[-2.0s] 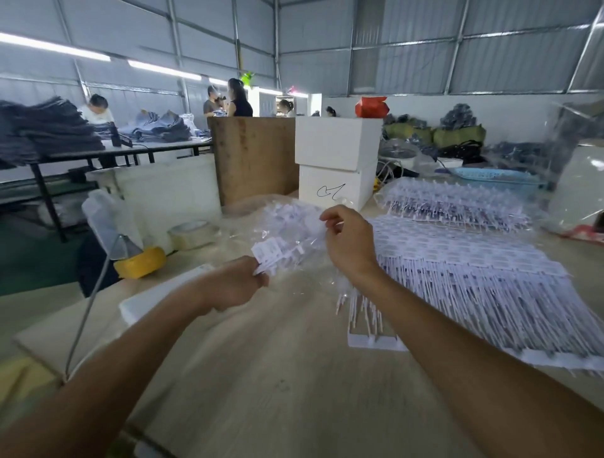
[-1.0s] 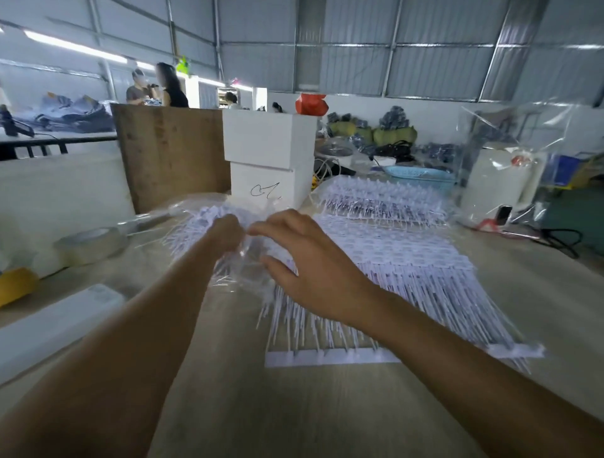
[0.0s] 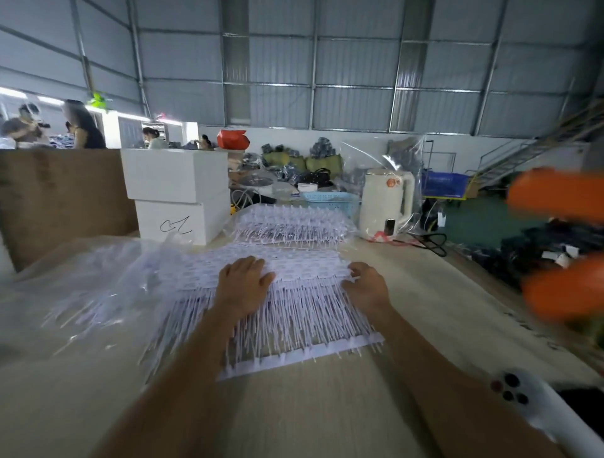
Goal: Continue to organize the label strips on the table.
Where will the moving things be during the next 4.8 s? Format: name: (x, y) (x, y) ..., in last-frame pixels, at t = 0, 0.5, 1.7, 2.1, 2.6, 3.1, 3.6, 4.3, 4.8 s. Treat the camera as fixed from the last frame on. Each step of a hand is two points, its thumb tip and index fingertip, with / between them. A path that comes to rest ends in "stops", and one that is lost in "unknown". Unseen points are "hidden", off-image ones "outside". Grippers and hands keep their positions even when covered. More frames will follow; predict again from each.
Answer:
strip of joined white label ties: (278, 284) (283, 281) (286, 256) (282, 237) (269, 219) (258, 199) (242, 244) (260, 250) (268, 247)
left hand: (271, 273)/(262, 261) (275, 277)/(269, 267) (292, 242)/(296, 239) (298, 218)/(307, 213) (292, 193)/(304, 188) (283, 193)/(281, 169) (319, 208)/(316, 209) (326, 208)/(330, 212) (327, 213)/(331, 215)
right hand: (344, 285)/(348, 272) (344, 270)/(346, 265) (356, 235)/(354, 234) (366, 220)/(365, 214) (372, 206)/(368, 198) (351, 213)/(349, 211) (336, 213)/(332, 212) (343, 220)/(341, 214) (347, 226)/(343, 221)

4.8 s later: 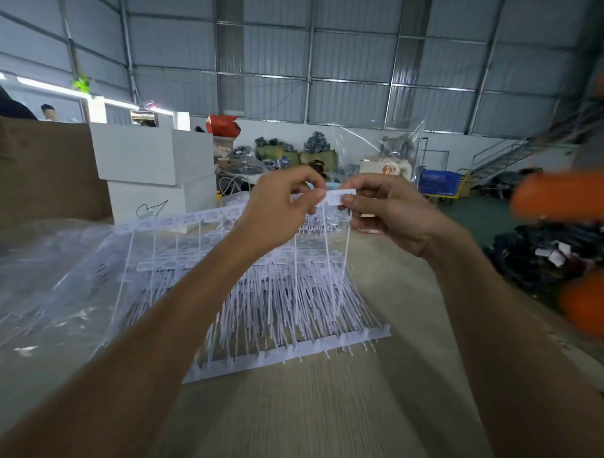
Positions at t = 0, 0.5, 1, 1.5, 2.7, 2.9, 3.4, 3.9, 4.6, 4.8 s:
strip of joined white label ties: (241, 215) (230, 221) (291, 208) (289, 219) (286, 221) (289, 220) (286, 215) stops
left hand: (319, 189)/(324, 191) (308, 195)/(316, 197) (294, 192)/(301, 193) (299, 199)/(299, 202) (301, 222)/(308, 201) (295, 219)/(292, 209) (284, 198)/(289, 217) (283, 197)/(271, 227) (288, 195)/(276, 222) (288, 192)/(270, 220)
right hand: (342, 203)/(337, 197) (336, 208)/(340, 204) (318, 199)/(325, 200) (314, 200)/(314, 194) (306, 215)/(300, 206) (310, 218)/(305, 210) (306, 210)/(301, 202) (301, 215)/(302, 211) (304, 207)/(303, 206) (304, 203)/(303, 202)

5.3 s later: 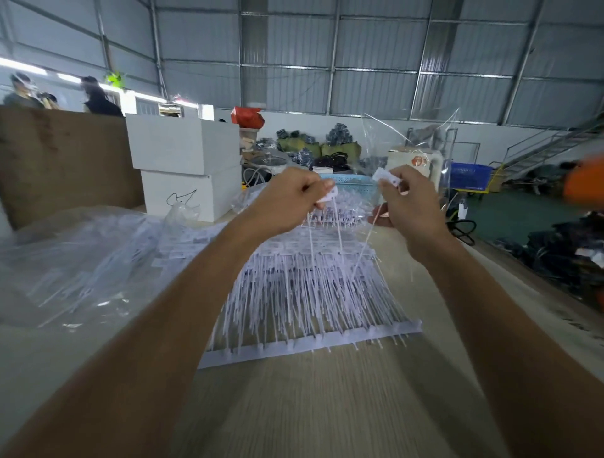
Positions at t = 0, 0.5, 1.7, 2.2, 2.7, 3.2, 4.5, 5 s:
strip of joined white label ties: (321, 202) (331, 211) (320, 212) (303, 210) (302, 212) (328, 210) (306, 208) (304, 203)
bunch of loose white label ties: (385, 179) (362, 182) (348, 183) (324, 191) (325, 199) (363, 183) (333, 187) (322, 183)
left hand: (328, 183)/(311, 209) (326, 209)/(332, 207) (319, 210)/(318, 221) (300, 208)/(288, 215) (296, 216)/(289, 221) (341, 193)/(339, 208) (310, 183)/(306, 209) (302, 190)/(301, 212)
right hand: (383, 180)/(380, 181) (363, 176)/(360, 177) (335, 212)/(334, 210) (316, 210)/(315, 206) (321, 211)/(316, 206) (350, 196)/(346, 207) (317, 191)/(313, 201) (319, 189)/(312, 189)

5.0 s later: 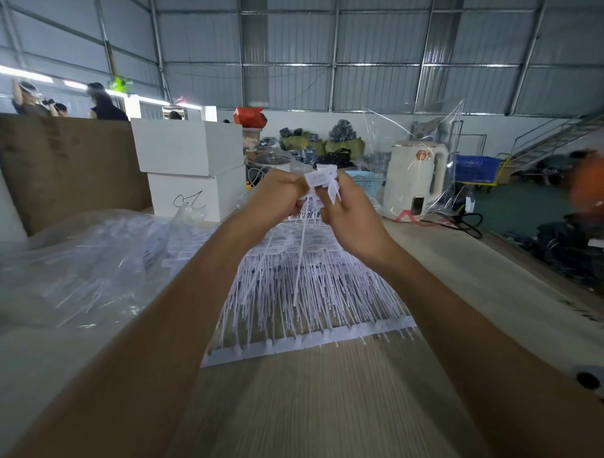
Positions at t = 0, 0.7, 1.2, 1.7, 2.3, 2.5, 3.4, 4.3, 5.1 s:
strip of joined white label ties: (308, 200) (330, 198) (316, 209) (317, 198) (307, 210) (313, 207) (307, 210) (313, 214) (311, 198)
bunch of loose white label ties: (326, 180) (381, 169) (338, 189) (362, 178) (329, 207) (334, 197) (340, 194) (342, 202) (335, 195)
left hand: (306, 187)/(305, 209) (331, 184)/(322, 206) (318, 218)/(317, 202) (327, 188)/(323, 196) (301, 211)/(300, 221) (311, 206)/(301, 218) (322, 215)/(309, 203) (311, 200)/(305, 220) (309, 187)/(305, 208)
right hand: (323, 186)/(316, 186) (373, 172)/(364, 176) (317, 199)/(317, 205) (334, 192)/(338, 200) (322, 213)/(324, 210) (325, 199)/(323, 203) (321, 209)/(326, 207) (323, 216)/(331, 213) (331, 202)/(329, 192)

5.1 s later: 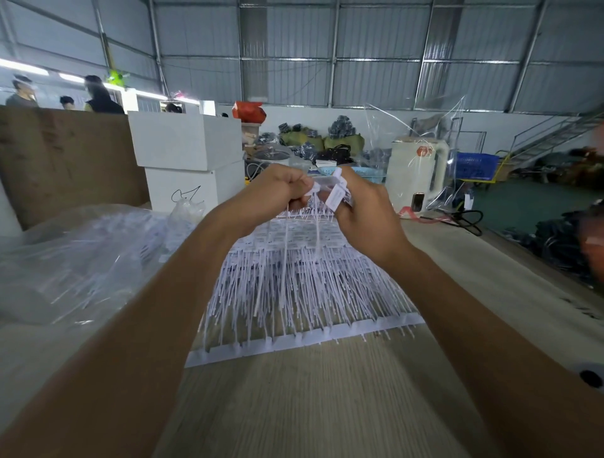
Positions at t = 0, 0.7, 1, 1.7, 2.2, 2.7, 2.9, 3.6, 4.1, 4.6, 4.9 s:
strip of joined white label ties: (311, 194) (318, 226) (315, 214) (324, 262) (323, 232) (323, 235) (325, 229) (315, 214) (320, 212) (325, 196) (324, 192)
bunch of loose white label ties: (336, 191) (385, 152) (398, 149) (389, 163) (362, 214) (358, 208) (351, 197) (347, 209) (351, 180) (379, 159) (371, 156)
left hand: (310, 183)/(306, 204) (337, 201)/(334, 214) (323, 188)/(309, 209) (353, 230)/(348, 247) (342, 210)/(337, 217) (335, 217)/(338, 222) (331, 213)/(335, 215) (317, 183)/(322, 194) (316, 195)/(326, 192) (324, 183)/(313, 202) (318, 174)/(307, 198)
right hand: (332, 199)/(330, 188) (359, 157)/(361, 162) (382, 148)/(371, 154) (375, 166)/(369, 171) (338, 215)/(369, 193) (321, 221)/(364, 188) (317, 224)/(333, 199) (337, 224)/(341, 248) (323, 201)/(329, 220) (337, 190)/(337, 196) (326, 196)/(332, 205)

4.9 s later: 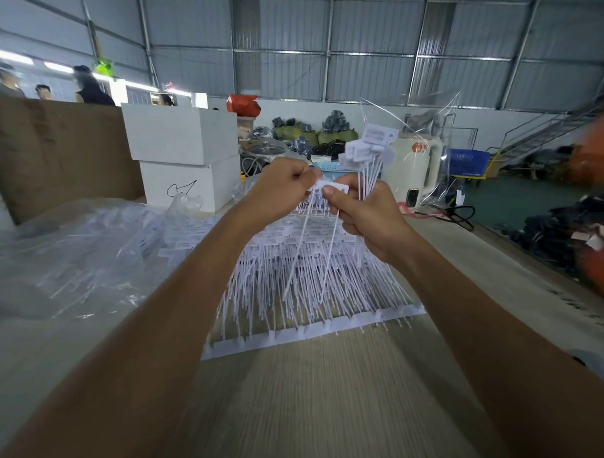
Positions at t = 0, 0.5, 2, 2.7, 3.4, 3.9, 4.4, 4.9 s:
strip of joined white label ties: (323, 187) (321, 195) (331, 212) (318, 184) (298, 181) (315, 215) (335, 203) (323, 188)
bunch of loose white label ties: (369, 152) (366, 156) (367, 167) (370, 146) (361, 150) (401, 138) (424, 130) (407, 136)
left hand: (317, 169)/(306, 193) (327, 184)/(313, 201) (326, 208)/(334, 187) (318, 178)/(320, 191) (315, 170)/(296, 181) (331, 211)/(303, 210) (359, 206)/(361, 211) (338, 183)/(335, 188)
right hand: (325, 191)/(331, 200) (353, 167)/(354, 162) (339, 184)/(340, 198) (328, 174)/(328, 184) (330, 158)/(332, 159) (364, 156)/(360, 167) (380, 139)/(379, 152) (361, 135)/(354, 158)

